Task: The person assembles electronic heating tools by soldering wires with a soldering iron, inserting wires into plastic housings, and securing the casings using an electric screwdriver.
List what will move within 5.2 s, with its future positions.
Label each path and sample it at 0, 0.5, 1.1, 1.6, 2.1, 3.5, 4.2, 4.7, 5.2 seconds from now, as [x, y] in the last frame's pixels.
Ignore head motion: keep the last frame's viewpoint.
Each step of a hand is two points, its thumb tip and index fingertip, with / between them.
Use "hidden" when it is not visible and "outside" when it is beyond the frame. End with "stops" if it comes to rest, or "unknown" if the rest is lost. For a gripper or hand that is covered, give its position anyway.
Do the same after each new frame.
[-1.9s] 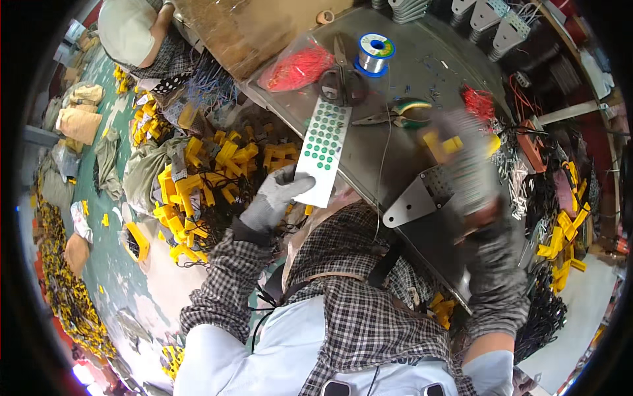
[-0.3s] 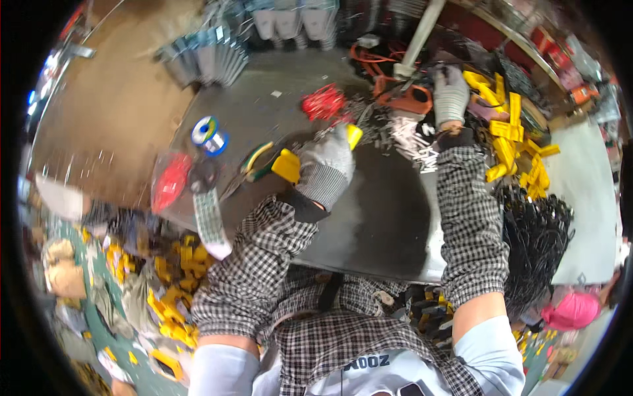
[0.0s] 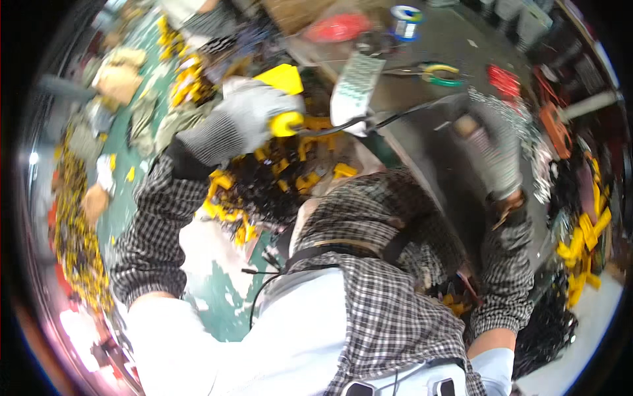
triangular metal heating plate with wires: hidden hidden hidden [482, 187] [478, 199] [464, 166] [473, 172] [513, 199] hidden
black plastic ring: hidden hidden hidden hidden hidden [473, 188] [478, 193] [507, 206] hidden
left hand: [276, 133]/[295, 108] [293, 38]/[293, 15] outside [486, 223]/[508, 204] [497, 223]/[500, 219] [472, 208]/[495, 179] [475, 214]/[500, 185] [512, 223]/[536, 200] [567, 274]/[570, 280]
right hand: [466, 130]/[462, 109] [342, 219]/[337, 192] [529, 259]/[535, 253] [540, 181]/[543, 177] [547, 187]/[548, 183] [530, 238]/[531, 235] [554, 228]/[554, 229] [546, 235]/[547, 234] [501, 179]/[495, 160]

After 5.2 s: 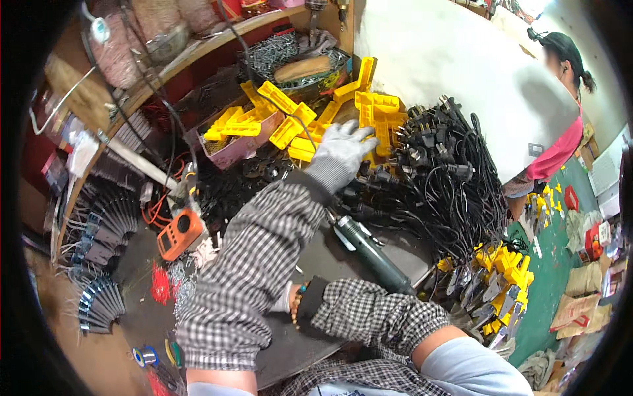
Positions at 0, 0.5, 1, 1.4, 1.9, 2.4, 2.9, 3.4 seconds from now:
yellow plastic handle shell: [290, 117] [290, 117] [290, 117] [290, 117] [290, 117] [302, 101] [283, 111] [286, 110]
left hand: [357, 154]/[368, 140] [394, 137]/[397, 124] [403, 121]/[403, 117] [406, 121]/[406, 118] [404, 114]/[403, 109] [333, 131]/[336, 109] [317, 142]/[319, 121] [348, 149]/[360, 149]

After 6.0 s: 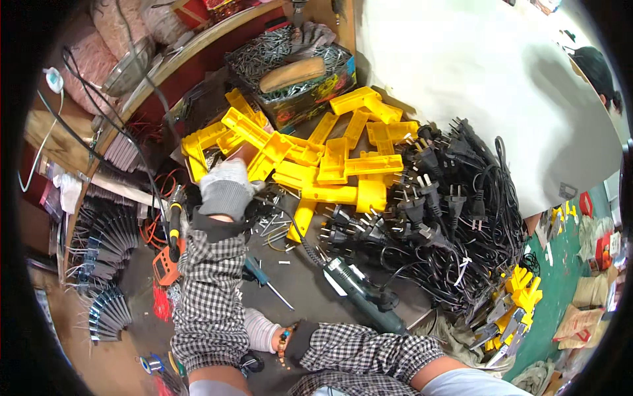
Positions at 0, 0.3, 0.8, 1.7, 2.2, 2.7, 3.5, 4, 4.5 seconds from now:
dark green electric screwdriver: [363, 295] [363, 295] [363, 295] [363, 295] [363, 295] [363, 295] [365, 285] [339, 128] outside
yellow plastic handle shell: [259, 142] [323, 92] [403, 113] [403, 113] [403, 113] [403, 113] [403, 113] hidden hidden
yellow plastic handle shell: [245, 109] [245, 109] [242, 123] [269, 135] [290, 144] hidden hidden hidden hidden
yellow plastic handle shell: [202, 144] [202, 144] [202, 144] [202, 144] [236, 133] [284, 140] hidden hidden hidden
left hand: [261, 185]/[236, 172] [306, 170]/[291, 137] [227, 140]/[221, 135] [280, 172]/[273, 159] [251, 171]/[241, 161] [317, 192]/[324, 168] [270, 386]/[272, 384] [293, 380]/[293, 373] [300, 376]/[302, 369]
right hand: [229, 333]/[220, 327] [232, 331]/[221, 326] [233, 332]/[226, 326] [240, 325]/[236, 322] [238, 333]/[234, 324] [244, 316]/[226, 317] [370, 297]/[379, 272] [297, 150]/[324, 119] outside

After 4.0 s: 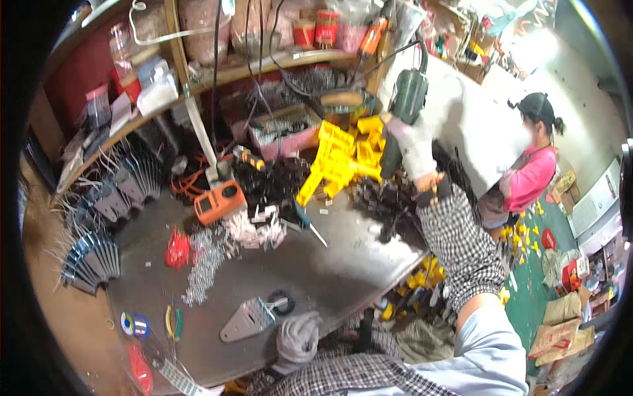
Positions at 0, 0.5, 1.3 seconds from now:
dark green electric screwdriver: [405, 111] [360, 42] hidden
right hand: [383, 119]/[389, 113] [351, 17]/[364, 21] [424, 122]/[430, 117]

